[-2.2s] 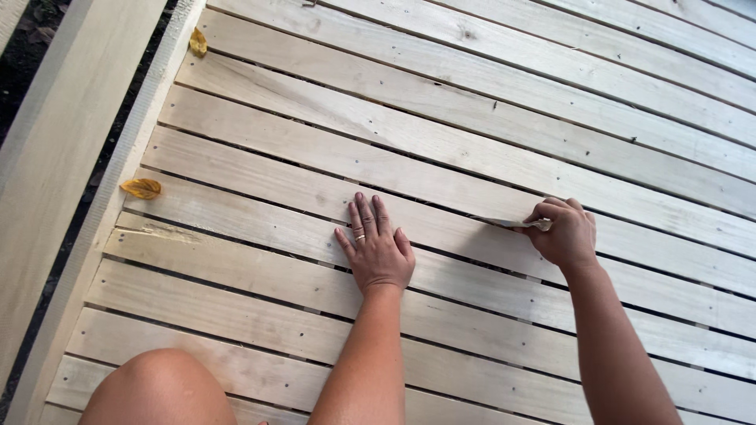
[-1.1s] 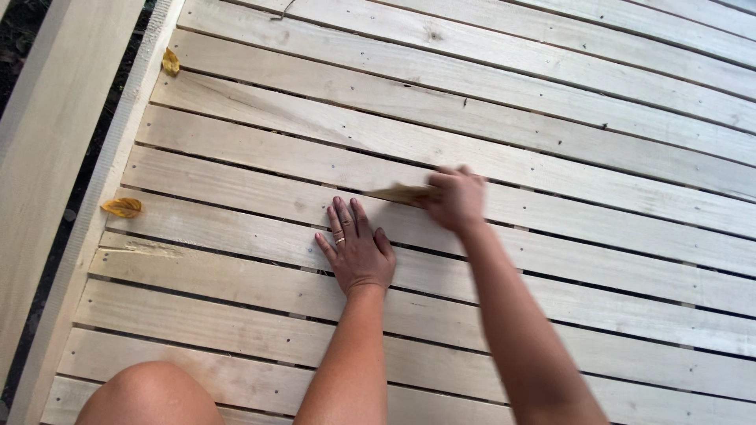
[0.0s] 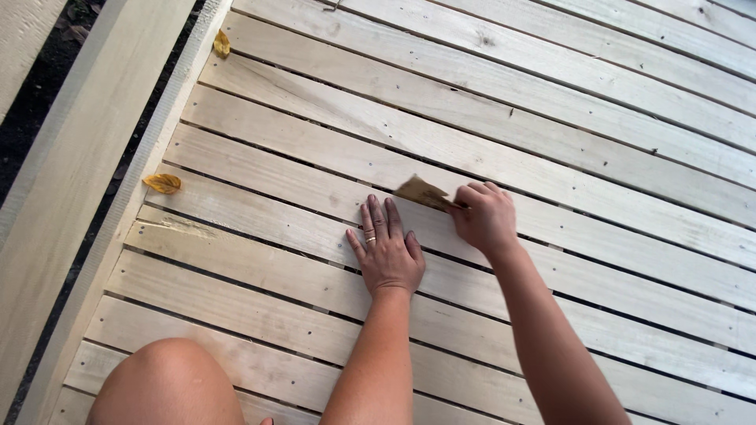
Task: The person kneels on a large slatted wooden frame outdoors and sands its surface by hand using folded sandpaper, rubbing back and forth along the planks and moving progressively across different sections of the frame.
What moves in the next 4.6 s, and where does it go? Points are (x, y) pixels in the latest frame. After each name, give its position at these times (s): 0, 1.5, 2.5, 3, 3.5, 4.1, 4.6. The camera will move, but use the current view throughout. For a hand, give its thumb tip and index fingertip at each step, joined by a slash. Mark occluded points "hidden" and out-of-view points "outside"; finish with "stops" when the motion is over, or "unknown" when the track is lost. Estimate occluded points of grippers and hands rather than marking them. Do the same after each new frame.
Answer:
folded tan sandpaper: (426, 195) (406, 180) (448, 214) (561, 231) (410, 181) (406, 189) (443, 202)
left hand: (410, 235)/(385, 198) (410, 236)/(384, 199) (416, 236)/(410, 198) (541, 250)/(559, 216) (407, 211)/(406, 173) (397, 219)/(396, 186) (432, 228)/(434, 195)
right hand: (447, 207)/(457, 205) (433, 176)/(440, 175) (554, 276)/(583, 261) (550, 286)/(569, 265) stops

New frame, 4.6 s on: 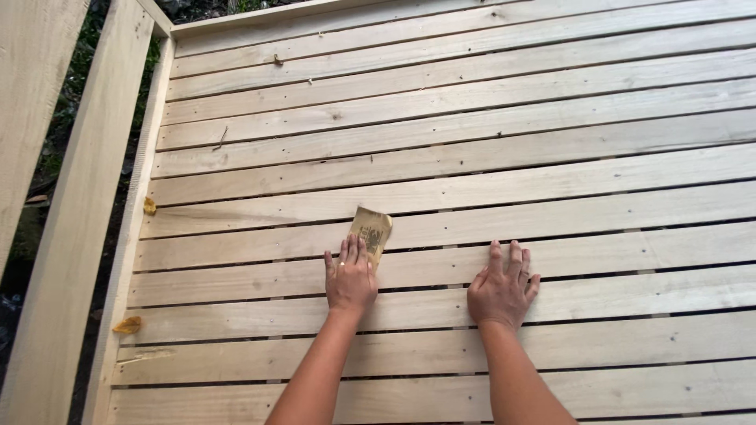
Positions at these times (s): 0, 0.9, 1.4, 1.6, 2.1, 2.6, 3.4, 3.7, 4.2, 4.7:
folded tan sandpaper: (369, 237) (411, 185) (249, 220) (319, 213) (430, 217) (432, 218) (449, 225) (438, 240) (391, 209) (392, 212)
left hand: (369, 262)/(360, 234) (424, 204)/(419, 164) (273, 227)/(258, 203) (340, 239)/(330, 209) (436, 251)/(435, 221) (442, 251)/(440, 221) (457, 255)/(428, 212) (428, 248)/(403, 214) (436, 220)/(391, 191) (426, 233)/(379, 204)
right hand: (487, 269)/(496, 240) (487, 272)/(496, 244) (487, 272)/(497, 244) (484, 269)/(496, 240) (562, 283)/(577, 258) (662, 368)/(700, 363) (659, 336)/(704, 330) (655, 346)/(699, 342) (640, 309)/(678, 299) (623, 261)/(657, 237)

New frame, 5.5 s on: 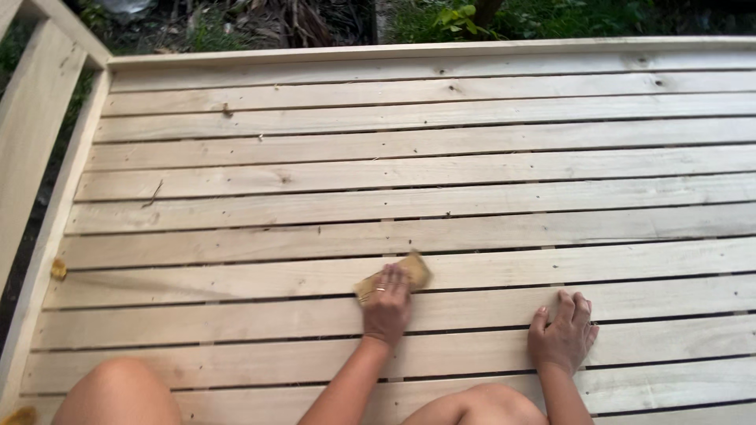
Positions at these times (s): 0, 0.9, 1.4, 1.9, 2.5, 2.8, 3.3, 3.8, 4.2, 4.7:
folded tan sandpaper: (395, 277) (410, 239) (424, 216) (405, 278) (401, 285) (419, 293) (399, 289) (483, 273) (495, 289) (520, 279)
left hand: (407, 289)/(398, 265) (416, 248)/(429, 229) (434, 221)/(442, 201) (427, 294)/(425, 263) (416, 302)/(419, 279) (433, 317)/(438, 285) (413, 310)/(418, 284) (500, 292)/(505, 264) (511, 308)/(518, 283) (532, 302)/(542, 277)
right hand: (542, 309)/(565, 290) (540, 321)/(562, 301) (541, 322)/(563, 302) (534, 324)/(558, 305) (532, 323)/(557, 304) (529, 323)/(553, 303) (532, 321)/(556, 303) (532, 324)/(556, 305) (532, 322)/(555, 302) (530, 324)/(553, 309)

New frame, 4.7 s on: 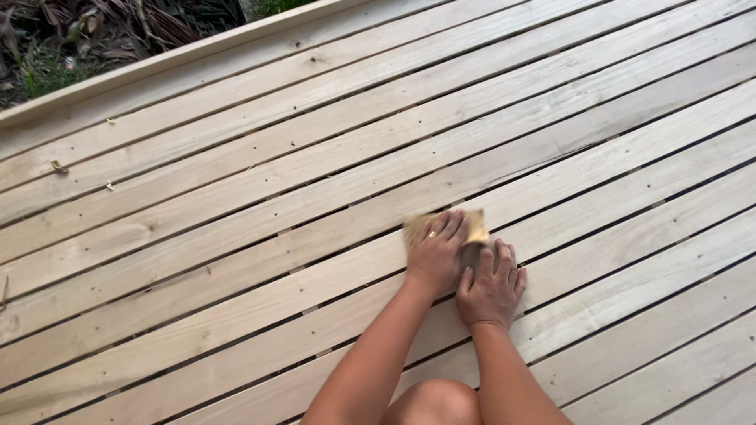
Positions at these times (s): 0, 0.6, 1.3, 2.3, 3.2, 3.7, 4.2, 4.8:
folded tan sandpaper: (445, 229) (433, 225) (185, 327) (162, 326) (300, 260) (179, 331) (163, 320) (182, 334)
left hand: (462, 248)/(465, 220) (447, 242)/(446, 212) (188, 313)/(180, 297) (152, 339)/(113, 327) (123, 351)/(84, 340) (117, 353)/(72, 349) stops
right hand: (467, 270)/(484, 247) (469, 263)/(483, 239) (347, 254)/(356, 220) (190, 325)/(159, 296) (304, 268)/(277, 233) (204, 334)/(171, 310) (188, 336)/(158, 313) (201, 348)/(176, 325)

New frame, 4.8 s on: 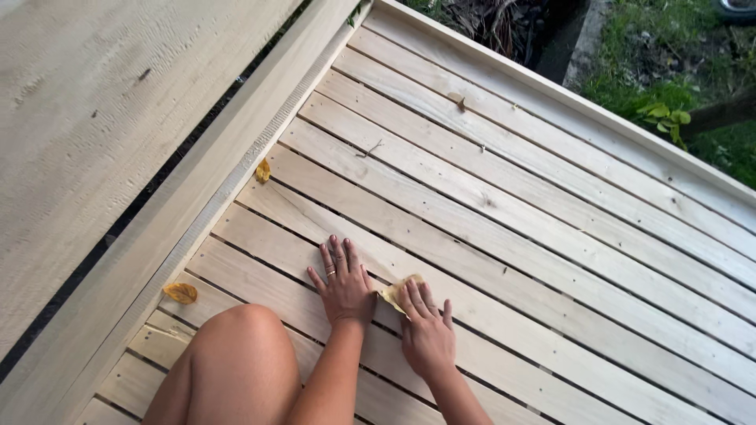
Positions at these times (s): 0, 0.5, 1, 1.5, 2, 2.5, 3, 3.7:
folded tan sandpaper: (402, 294) (387, 275) (398, 269) (402, 268) (402, 266) (390, 259) (382, 269) (385, 268)
right hand: (405, 317)/(403, 283) (388, 299)/(386, 266) (398, 297)/(399, 261) (403, 294)/(405, 260) (402, 291)/(406, 259) (399, 286)/(404, 251) (385, 292)/(387, 261) (387, 297)/(388, 265)

